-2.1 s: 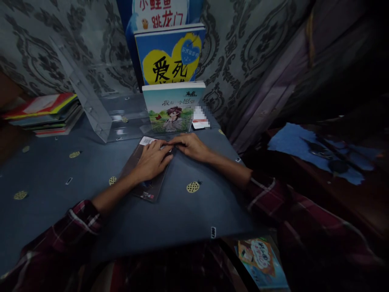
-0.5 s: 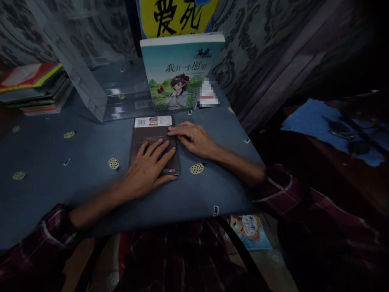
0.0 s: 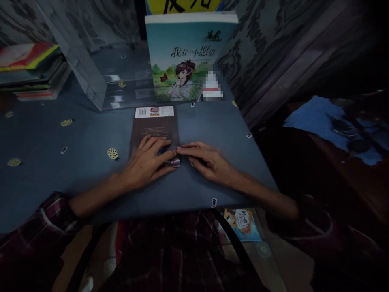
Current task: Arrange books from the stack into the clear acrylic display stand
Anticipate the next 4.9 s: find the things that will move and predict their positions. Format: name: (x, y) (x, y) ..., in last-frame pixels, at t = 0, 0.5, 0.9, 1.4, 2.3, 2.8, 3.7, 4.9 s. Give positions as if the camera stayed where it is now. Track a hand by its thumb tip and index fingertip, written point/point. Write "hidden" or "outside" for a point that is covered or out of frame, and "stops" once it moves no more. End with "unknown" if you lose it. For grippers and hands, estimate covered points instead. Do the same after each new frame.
blue illustrated paperback with brown back cover: (155, 135) (154, 137) (153, 137) (152, 136) (139, 132) (140, 132) stops
left hand: (174, 166)/(176, 154) (156, 172)/(174, 165) (154, 176)/(171, 166) (130, 182)/(148, 170) (132, 141)/(129, 131) (167, 143)/(165, 136) stops
right hand: (189, 158)/(173, 152) (193, 168)/(172, 165) (193, 169)/(172, 166) (192, 171)/(171, 165) (134, 175)/(123, 178) (180, 123)/(168, 119) (179, 134)/(169, 131) (178, 142)/(169, 144)

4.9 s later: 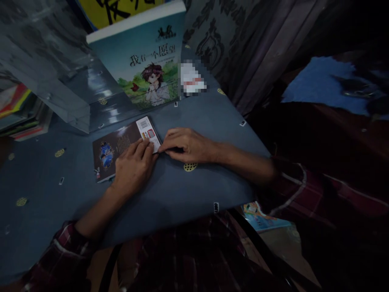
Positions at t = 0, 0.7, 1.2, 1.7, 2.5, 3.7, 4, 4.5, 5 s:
blue illustrated paperback with brown back cover: (127, 148) (123, 149) (124, 150) (122, 151) (130, 163) (143, 166) (141, 165) (139, 163) (132, 152)
left hand: (155, 154)/(155, 145) (144, 152)/(149, 140) (147, 135)/(153, 124) (149, 144)/(159, 136) (146, 145)/(154, 133) (150, 148)/(159, 140) (164, 178)/(167, 162) (166, 192)/(170, 171) (156, 176)/(160, 163)
right hand: (165, 150)/(156, 154) (159, 154)/(156, 158) (159, 154)/(156, 158) (159, 154)/(155, 158) (165, 142)/(160, 145) (160, 131)/(150, 137) (162, 141)/(153, 146) (162, 155)/(151, 158) (157, 154)/(146, 160)

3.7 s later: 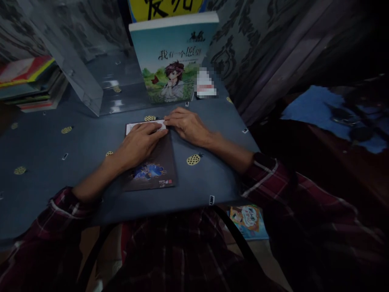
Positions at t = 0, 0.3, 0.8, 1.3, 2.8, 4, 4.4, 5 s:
blue illustrated paperback with brown back cover: (149, 154) (149, 152) (148, 149) (143, 138) (144, 139) (143, 139) (142, 137) (137, 142)
left hand: (160, 138)/(168, 133) (170, 166)/(173, 153) (169, 180)/(176, 161) (161, 165)/(166, 154) (159, 163)/(164, 159) (160, 167)/(165, 162) (159, 172)/(167, 167) (130, 132)/(123, 119)
right hand: (171, 124)/(160, 128) (171, 134)/(162, 137) (171, 146)/(159, 147) (166, 144)/(154, 148) (167, 159)/(156, 156) (165, 161)/(156, 156) (169, 156)/(156, 156) (158, 164)/(154, 155)

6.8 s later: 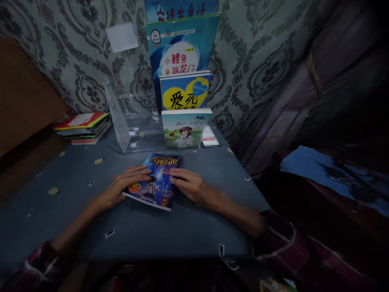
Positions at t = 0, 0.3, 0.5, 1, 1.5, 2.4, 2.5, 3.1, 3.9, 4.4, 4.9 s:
blue illustrated paperback with brown back cover: (155, 179) (151, 183) (150, 182) (154, 182) (152, 184) (152, 184) (151, 182) (147, 178) (148, 176) stops
left hand: (143, 194)/(152, 179) (131, 185)/(143, 175) (127, 181)/(143, 174) (149, 162)/(157, 159) (150, 166)/(160, 158) (162, 166)/(167, 160) (161, 165)/(166, 160) (169, 173)/(173, 167) (173, 178)/(175, 171) stops
right hand: (175, 182)/(168, 182) (165, 193)/(162, 193) (163, 194)/(161, 193) (166, 188)/(161, 186) (171, 173)/(165, 169) (178, 167)/(171, 167) (177, 169)/(170, 169) (179, 166)/(173, 167) (182, 164)/(176, 166) stops

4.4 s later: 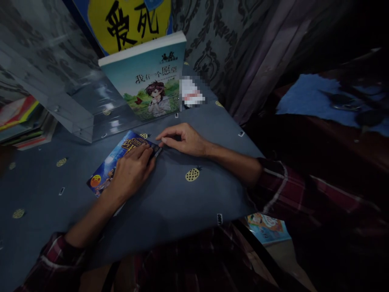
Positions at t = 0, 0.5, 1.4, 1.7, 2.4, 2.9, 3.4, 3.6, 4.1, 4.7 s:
blue illustrated paperback with brown back cover: (123, 167) (124, 166) (132, 169) (133, 167) (133, 166) (132, 162) stops
left hand: (154, 157)/(156, 152) (154, 157)/(156, 152) (124, 146)/(128, 143) (124, 146)/(127, 144) (150, 200)/(151, 170) (151, 190)/(154, 171) (153, 188)/(155, 179) (153, 188)/(154, 178) (151, 188)/(156, 178) (153, 188)/(152, 182)
right hand: (161, 140)/(155, 144) (162, 141)/(154, 144) (154, 144)/(144, 144) (145, 138)/(136, 138) (146, 144)/(139, 137) (148, 152)/(139, 149) (156, 171)/(142, 169) (157, 174)/(142, 171) (157, 174)/(142, 173) (157, 182)/(145, 187)

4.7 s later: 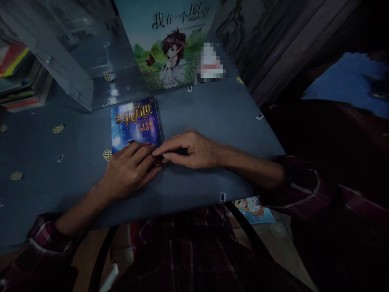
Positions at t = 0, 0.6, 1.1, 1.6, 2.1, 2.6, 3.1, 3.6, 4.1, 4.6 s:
blue illustrated paperback with brown back cover: (137, 133) (135, 134) (132, 136) (133, 140) (136, 138) (138, 138) (151, 122) (166, 83) (164, 41) outside
left hand: (158, 162)/(157, 156) (153, 174)/(165, 164) (151, 182)/(161, 165) (121, 169)/(129, 161) (115, 130)/(109, 120) (114, 130)/(111, 124) (127, 109)/(124, 99) (137, 70)/(132, 62) (133, 34)/(122, 23) outside
right hand: (165, 155)/(151, 160) (164, 153)/(144, 138) (161, 164)/(151, 165) (150, 148)/(143, 137) (140, 132)/(143, 112) (150, 125)/(153, 99) (164, 104)/(173, 106) (185, 52)/(191, 67) (188, 8)/(187, 16) unknown

